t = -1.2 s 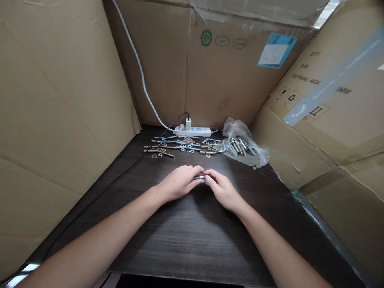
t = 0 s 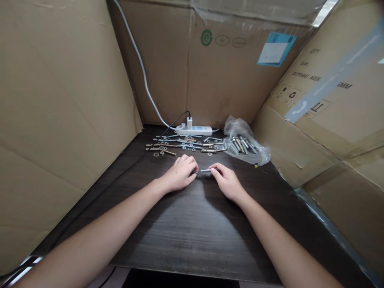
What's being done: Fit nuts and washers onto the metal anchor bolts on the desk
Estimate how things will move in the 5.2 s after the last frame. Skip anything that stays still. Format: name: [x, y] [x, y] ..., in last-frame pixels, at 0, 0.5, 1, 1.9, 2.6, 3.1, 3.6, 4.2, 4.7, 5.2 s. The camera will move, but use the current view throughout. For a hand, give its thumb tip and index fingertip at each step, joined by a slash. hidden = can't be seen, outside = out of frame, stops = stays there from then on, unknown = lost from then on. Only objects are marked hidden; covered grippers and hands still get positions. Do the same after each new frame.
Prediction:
silver flat washer: [196, 171] [200, 170] [204, 172] [205, 174] [206, 173] [206, 173] hidden hidden hidden [206, 173]
small lock washer: hidden hidden hidden [193, 170] [196, 173] [196, 173] [200, 172] [202, 172] [203, 175] [205, 173]
left hand: [197, 173]/[197, 174] [201, 172]/[198, 171] [202, 174]/[201, 174] [194, 173]/[194, 171] [196, 176]/[198, 173] [196, 176]/[197, 175] [201, 174]/[200, 175] [201, 173]/[202, 173] [202, 179]/[203, 176] [195, 177]/[192, 175]
right hand: [212, 169]/[209, 172] [211, 169]/[208, 172] [208, 171]/[204, 173] [205, 176]/[203, 175] [206, 175]/[205, 174] [206, 175]/[205, 174] [206, 174]/[205, 174] [207, 173]/[205, 174] [205, 176]/[203, 178] [205, 175]/[205, 175]

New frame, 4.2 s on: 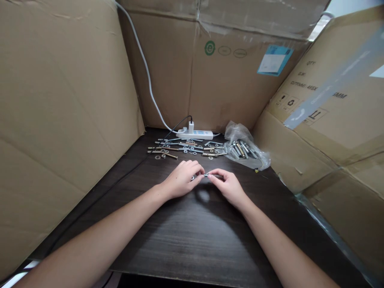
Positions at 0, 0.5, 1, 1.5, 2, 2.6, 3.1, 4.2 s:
silver hex nut: [193, 178] [193, 178] [193, 178] [204, 175] stops
left hand: [203, 177]/[203, 177] [204, 183]/[205, 180] [196, 181]/[194, 179] [205, 181]/[206, 177] [205, 180]/[204, 172] [205, 177]/[205, 175] [205, 182]/[207, 172] [205, 179]/[205, 177]

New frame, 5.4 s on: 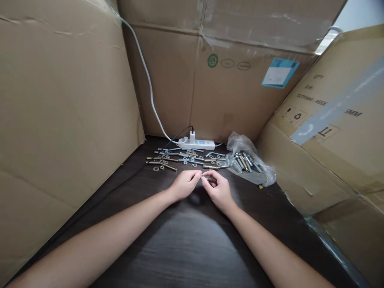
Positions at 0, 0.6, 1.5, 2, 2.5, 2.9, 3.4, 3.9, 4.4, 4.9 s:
left hand: [201, 172]/[195, 182] [202, 177]/[201, 179] [202, 175]/[201, 179] [202, 175]/[202, 178] [202, 175]/[201, 179] [202, 173]/[198, 181] [203, 174]/[201, 179] [202, 173]/[199, 181] [202, 176]/[202, 178] [202, 176]/[203, 177]

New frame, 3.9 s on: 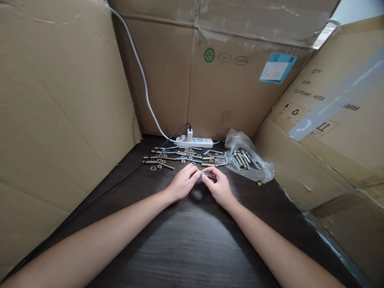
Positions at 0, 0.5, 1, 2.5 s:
left hand: [200, 172]/[198, 179] [201, 174]/[200, 177] [201, 175]/[201, 176] [194, 180]/[198, 174]

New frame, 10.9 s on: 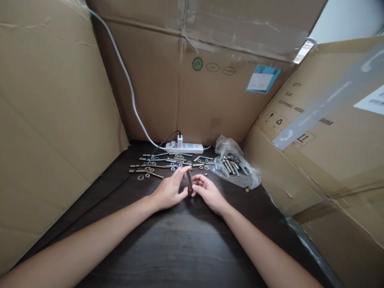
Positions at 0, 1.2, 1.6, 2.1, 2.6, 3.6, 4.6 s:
brass-colored anchor bolt: [190, 181] [189, 182] [191, 186] [192, 190] stops
metal flat washer: [200, 178] [200, 178] [200, 178] [200, 178] [199, 178] [201, 184] [204, 189]
left hand: [187, 189]/[192, 169] [190, 194]/[191, 171] [191, 199]/[194, 176] [192, 203]/[196, 179] stops
right hand: [192, 187]/[191, 183] [204, 182]/[200, 179] [208, 180]/[204, 176] [210, 177]/[205, 177] [204, 179]/[204, 177] [203, 186]/[203, 183] [203, 193]/[206, 188]

